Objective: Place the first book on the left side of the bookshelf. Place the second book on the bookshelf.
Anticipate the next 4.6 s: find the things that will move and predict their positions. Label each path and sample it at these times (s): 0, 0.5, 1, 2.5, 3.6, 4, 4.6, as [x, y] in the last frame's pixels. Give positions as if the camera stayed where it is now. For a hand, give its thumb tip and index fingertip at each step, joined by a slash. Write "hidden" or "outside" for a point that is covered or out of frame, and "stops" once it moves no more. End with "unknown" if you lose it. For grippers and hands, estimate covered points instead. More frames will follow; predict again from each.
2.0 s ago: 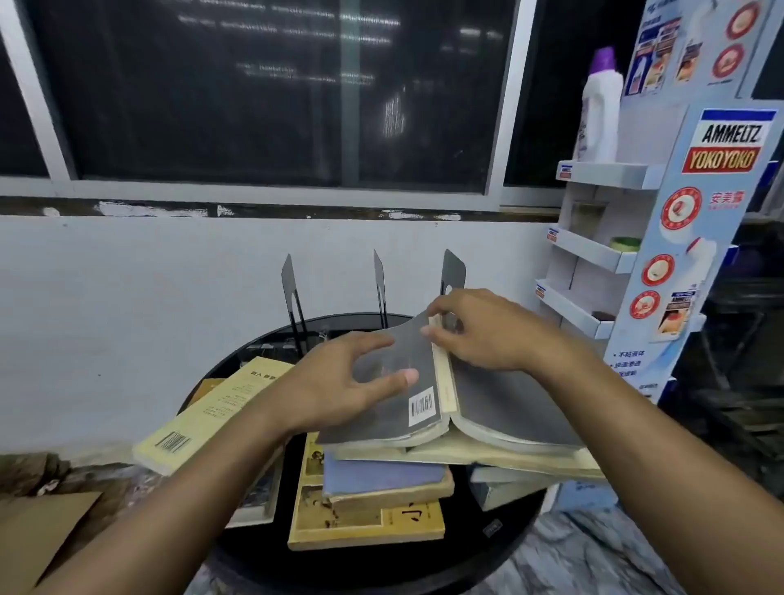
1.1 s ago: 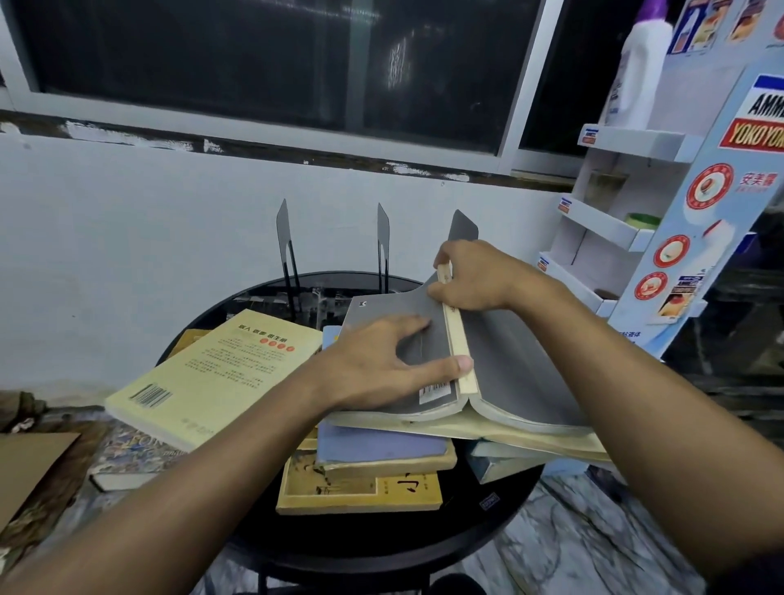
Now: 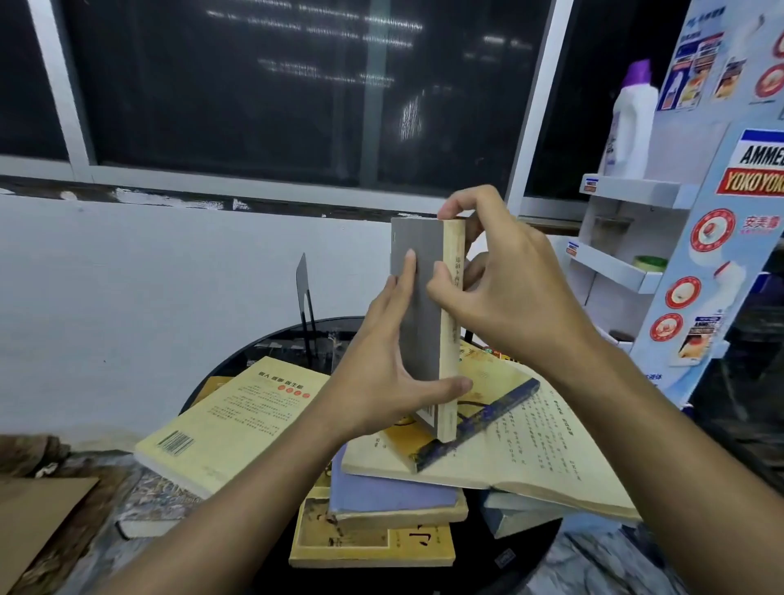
gray book with cream spine: [429, 329] [394, 297] [349, 281] [321, 310] [315, 310] [318, 305] [321, 304]
yellow book with dark blue spine: [478, 399] [478, 399] [478, 399] [478, 399] [478, 399] [478, 399] [458, 401]
left hand: [476, 382]/[409, 247] [417, 337]/[373, 228] [324, 292]/[301, 242] [310, 319]/[310, 257] [313, 322]/[311, 264] [317, 299]/[304, 254] [447, 380]/[443, 339]
right hand: [425, 266]/[441, 216] [391, 231]/[405, 195] [353, 231]/[354, 210] [314, 307]/[310, 260] [308, 315]/[299, 263] [346, 315]/[345, 266] [498, 406]/[502, 360]

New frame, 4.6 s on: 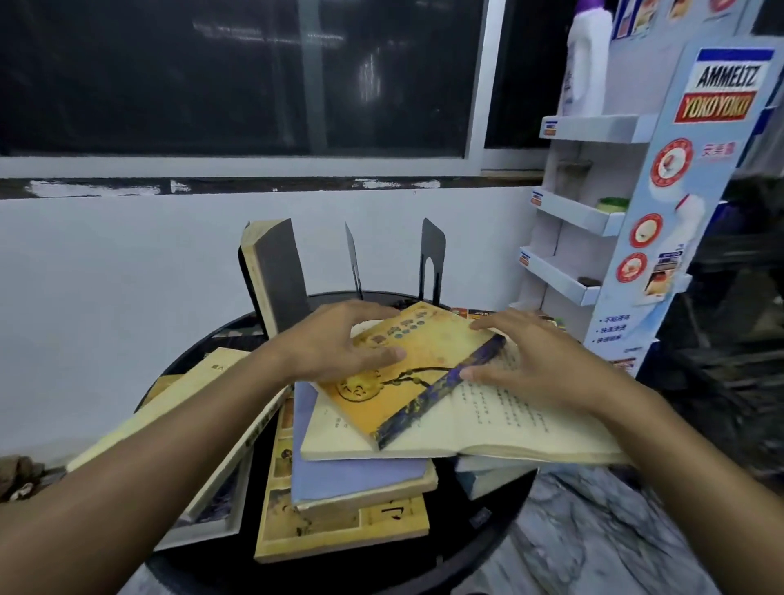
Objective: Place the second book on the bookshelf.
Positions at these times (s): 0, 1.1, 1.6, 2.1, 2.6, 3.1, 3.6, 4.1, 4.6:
yellow book with dark blue spine: [410, 372] [394, 354] [343, 269] [300, 265] [281, 286] [279, 290] [279, 285] [274, 285] [283, 282]
left hand: [406, 349]/[402, 307] [403, 360]/[386, 309] [329, 284]/[308, 219] [265, 283]/[257, 229] [266, 287]/[263, 230] [264, 286]/[264, 237] [262, 285]/[262, 235] [261, 284]/[256, 231] [263, 285]/[257, 238]
right hand: [463, 370]/[465, 321] [415, 319]/[441, 280] [340, 210]/[348, 158] [302, 221]/[296, 181] [278, 248]/[278, 220] [275, 273]/[272, 246] [273, 296]/[259, 248] [269, 291]/[255, 240] [280, 291]/[267, 234]

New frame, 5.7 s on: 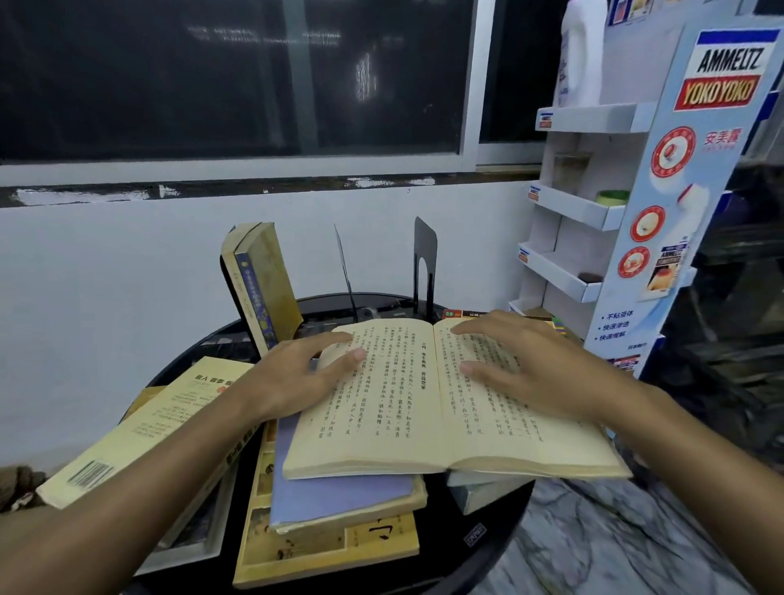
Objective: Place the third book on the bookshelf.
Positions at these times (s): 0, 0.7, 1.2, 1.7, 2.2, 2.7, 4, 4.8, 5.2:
light blue illustrated paperback: [439, 399] [452, 385] [513, 371] [519, 392] [515, 393] [497, 320] [518, 305] [515, 297] [427, 278]
left hand: [366, 347]/[356, 334] [400, 240]/[410, 230] [499, 291]/[503, 269] [493, 396]/[487, 357] [485, 392]/[459, 340] [454, 338]/[444, 255] [501, 383]/[503, 295] [547, 382]/[532, 301] [335, 299]/[315, 243]
right hand: [461, 364]/[448, 330] [489, 311]/[469, 279] [568, 285]/[519, 269] [564, 380]/[546, 356] [545, 373]/[537, 337] [538, 315]/[536, 263] [512, 311]/[546, 213] [541, 264]/[563, 191] [445, 225]/[463, 155]

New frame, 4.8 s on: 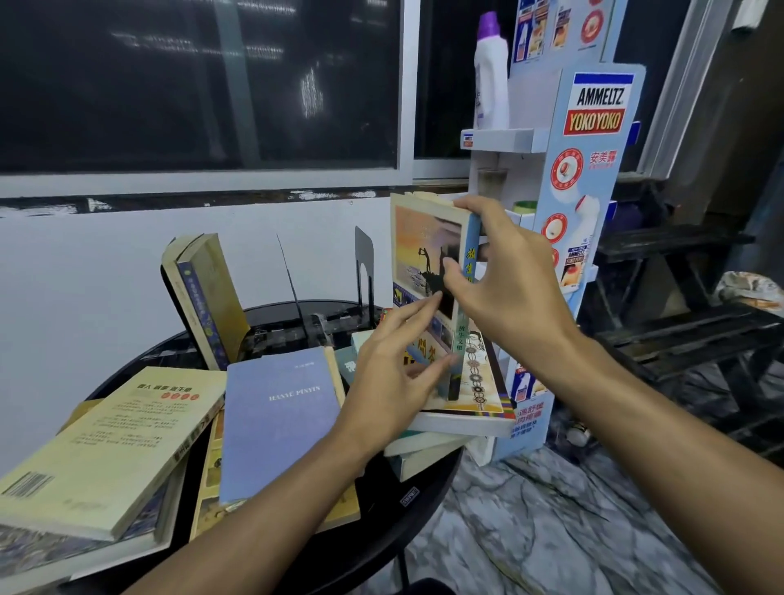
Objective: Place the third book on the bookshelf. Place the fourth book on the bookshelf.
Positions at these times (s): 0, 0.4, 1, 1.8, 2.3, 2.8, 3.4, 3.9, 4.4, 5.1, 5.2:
light blue illustrated paperback: [431, 288] [356, 275] [251, 280] [232, 291] [232, 296] [223, 299] [219, 298] [215, 298] [243, 288] stops
thick orange book with black spine: [472, 386] [472, 386] [472, 386] [472, 386] [472, 386] [472, 386] [472, 386] [472, 386] [472, 386] [472, 386] [448, 333]
left hand: [456, 355]/[440, 290] [276, 299]/[255, 249] [197, 300]/[176, 242] [197, 299]/[188, 256] [197, 298]/[188, 256] [202, 299]/[191, 255] [200, 300]/[187, 257] [202, 301]/[188, 255] [277, 315]/[276, 283] [399, 339]/[396, 312] [402, 343]/[398, 316]
right hand: [442, 258]/[454, 200] [365, 229]/[376, 172] [250, 235]/[250, 186] [224, 258]/[227, 223] [222, 278]/[225, 247] [217, 302]/[201, 246] [212, 302]/[194, 248] [211, 309]/[202, 248] [316, 316]/[306, 283] [463, 345]/[456, 319] [465, 346]/[457, 316]

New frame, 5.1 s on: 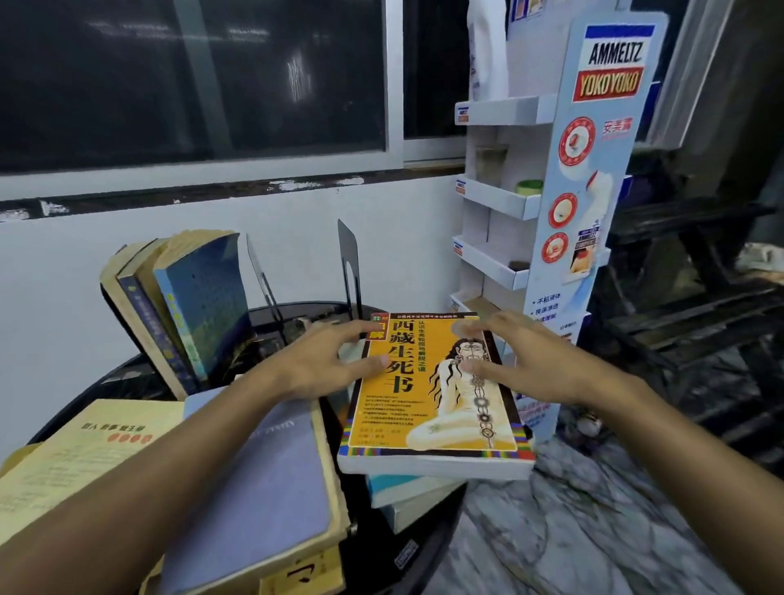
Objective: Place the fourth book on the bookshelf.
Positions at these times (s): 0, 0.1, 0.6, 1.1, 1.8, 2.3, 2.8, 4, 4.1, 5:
thick orange book with black spine: [435, 386] [436, 389] [434, 384] [424, 334] [391, 294] [376, 312] [385, 337] [303, 327] [295, 326] [179, 283]
left hand: [388, 357]/[385, 322] [392, 361]/[388, 325] [409, 368]/[398, 324] [364, 321]/[349, 244] [337, 300]/[328, 226] [341, 351]/[305, 258] [393, 377]/[369, 303] [186, 294]/[174, 236] [180, 294]/[172, 240] [160, 305]/[142, 262]
right hand: [464, 363]/[456, 327] [467, 363]/[457, 324] [462, 366]/[458, 314] [457, 316]/[458, 242] [415, 301]/[425, 224] [369, 321]/[384, 196] [363, 305]/[381, 184] [315, 239]/[322, 163] [307, 238]/[314, 165] [182, 198]/[183, 126]

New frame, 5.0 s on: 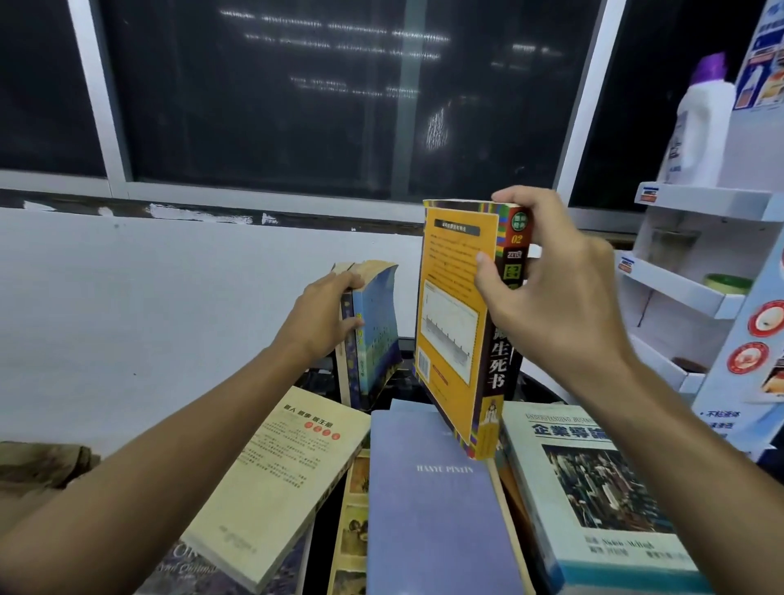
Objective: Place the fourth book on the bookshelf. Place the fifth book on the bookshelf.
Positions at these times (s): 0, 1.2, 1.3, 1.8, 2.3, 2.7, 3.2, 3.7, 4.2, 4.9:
thick orange book with black spine: [466, 325] [379, 322] [377, 326] [374, 332] [372, 332] [372, 332] [383, 331] stops
lavender Hanyu Pinyin book: [441, 505] [441, 505] [441, 505] [441, 505] [441, 505] [441, 505] [441, 505] [441, 505] [439, 506] [445, 477]
left hand: [363, 321]/[359, 283] [362, 319]/[358, 280] [363, 319]/[359, 280] [360, 317]/[359, 278] [359, 316]/[359, 277] [357, 318]/[357, 279] [363, 328]/[365, 284] [391, 449]/[390, 405] [406, 494]/[397, 428] [400, 477]/[402, 397]
right hand: [478, 254]/[500, 199] [382, 285]/[393, 257] [379, 289]/[390, 262] [371, 321]/[372, 264] [370, 328]/[369, 263] [370, 327]/[369, 262] [391, 341]/[391, 271] [480, 448]/[476, 395] [467, 501]/[466, 435] [475, 473]/[486, 387]

